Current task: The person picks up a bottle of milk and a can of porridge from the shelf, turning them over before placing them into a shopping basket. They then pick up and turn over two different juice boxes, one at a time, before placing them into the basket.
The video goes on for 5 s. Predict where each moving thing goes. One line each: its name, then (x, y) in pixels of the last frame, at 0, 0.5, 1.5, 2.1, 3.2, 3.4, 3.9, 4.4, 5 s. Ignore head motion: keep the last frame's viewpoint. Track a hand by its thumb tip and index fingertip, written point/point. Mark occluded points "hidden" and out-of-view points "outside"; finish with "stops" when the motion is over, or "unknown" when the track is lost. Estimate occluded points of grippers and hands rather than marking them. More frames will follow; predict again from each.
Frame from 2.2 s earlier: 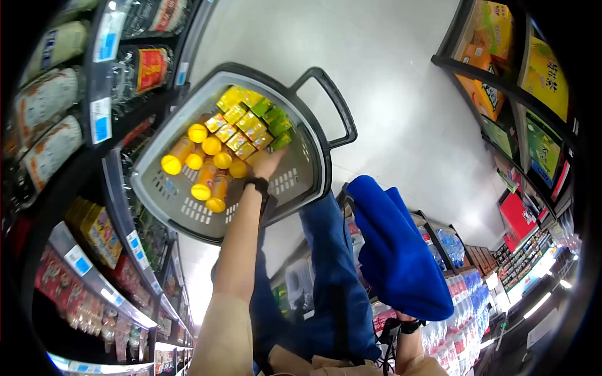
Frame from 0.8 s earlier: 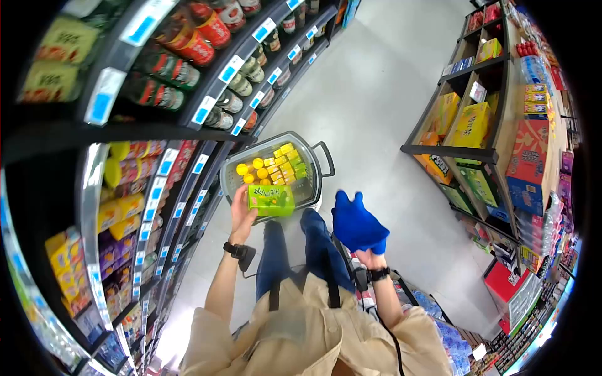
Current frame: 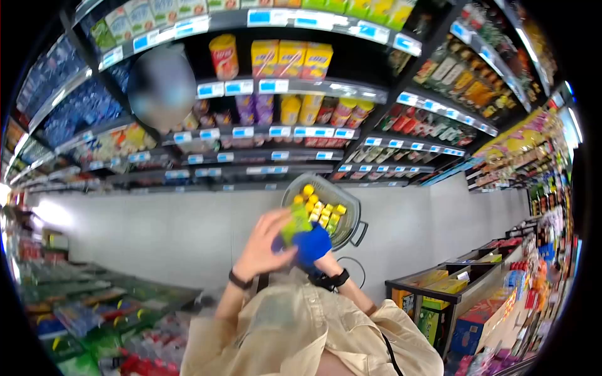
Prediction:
green juice box: (295, 222) (256, 232) (275, 251) (281, 259) (252, 245) (249, 244) (221, 239) (253, 256) (226, 236)
blue cloth: (311, 243) (286, 249) (307, 257) (304, 265) (275, 256) (272, 253) (260, 262) (284, 247) (274, 262)
left hand: (293, 248)/(292, 217) (266, 259)/(243, 216) (274, 276)/(272, 224) (277, 280)/(280, 237) (254, 261)/(244, 235) (249, 263)/(237, 235) (240, 255)/(197, 221) (267, 280)/(231, 229) (242, 255)/(198, 217)
right hand: (296, 241)/(296, 233) (275, 242)/(273, 246) (303, 232)/(289, 223) (300, 237)/(288, 226) (258, 248)/(259, 227) (257, 246)/(259, 226) (240, 257)/(235, 236) (281, 236)/(266, 224) (274, 246)/(257, 240)

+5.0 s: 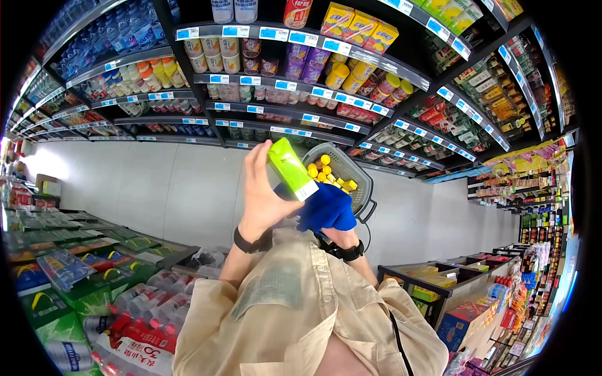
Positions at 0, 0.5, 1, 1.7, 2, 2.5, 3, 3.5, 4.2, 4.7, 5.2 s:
green juice box: (293, 169) (313, 191) (301, 192) (306, 199) (305, 196) (312, 199) (314, 202) (309, 205) (308, 205) (305, 204) (306, 191)
blue cloth: (326, 209) (330, 215) (326, 212) (334, 201) (327, 200) (337, 198) (333, 194) (329, 203) (328, 201) (326, 203) (330, 211)
left hand: (301, 195)/(268, 141) (307, 216)/(313, 162) (302, 217)/(283, 157) (315, 221)/(299, 172) (311, 216)/(301, 173) (314, 218)/(314, 181) (317, 217)/(321, 184) (315, 223)/(311, 182) (315, 226)/(306, 183) (312, 225)/(298, 182) (320, 216)/(284, 170)
right hand: (331, 192)/(311, 185) (326, 194)/(311, 185) (330, 189)/(310, 180) (318, 192)/(317, 188) (302, 198)/(315, 174) (324, 188)/(322, 188) (325, 187)/(325, 177) (310, 198)/(314, 185) (312, 197)/(312, 188) (311, 197)/(308, 191) (314, 206)/(313, 199)

